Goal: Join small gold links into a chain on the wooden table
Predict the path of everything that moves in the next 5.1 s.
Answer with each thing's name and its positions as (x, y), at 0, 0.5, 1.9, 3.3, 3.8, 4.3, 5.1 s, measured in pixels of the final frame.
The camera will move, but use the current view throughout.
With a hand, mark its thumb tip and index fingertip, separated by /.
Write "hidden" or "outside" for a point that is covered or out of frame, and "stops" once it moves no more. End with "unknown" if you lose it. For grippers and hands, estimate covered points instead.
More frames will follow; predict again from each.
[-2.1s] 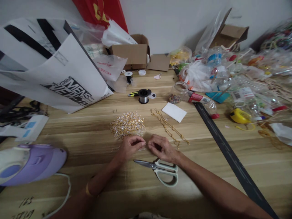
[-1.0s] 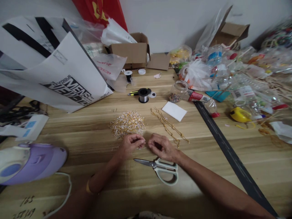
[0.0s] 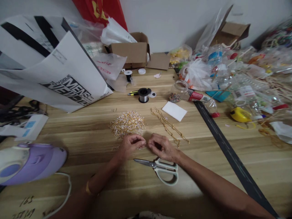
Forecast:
right hand: (150, 146)/(150, 148) (150, 145)/(150, 148) (148, 149)/(148, 144) (149, 143)/(149, 144) (149, 142)/(148, 143) (150, 141)/(149, 143) (150, 140)/(150, 143)

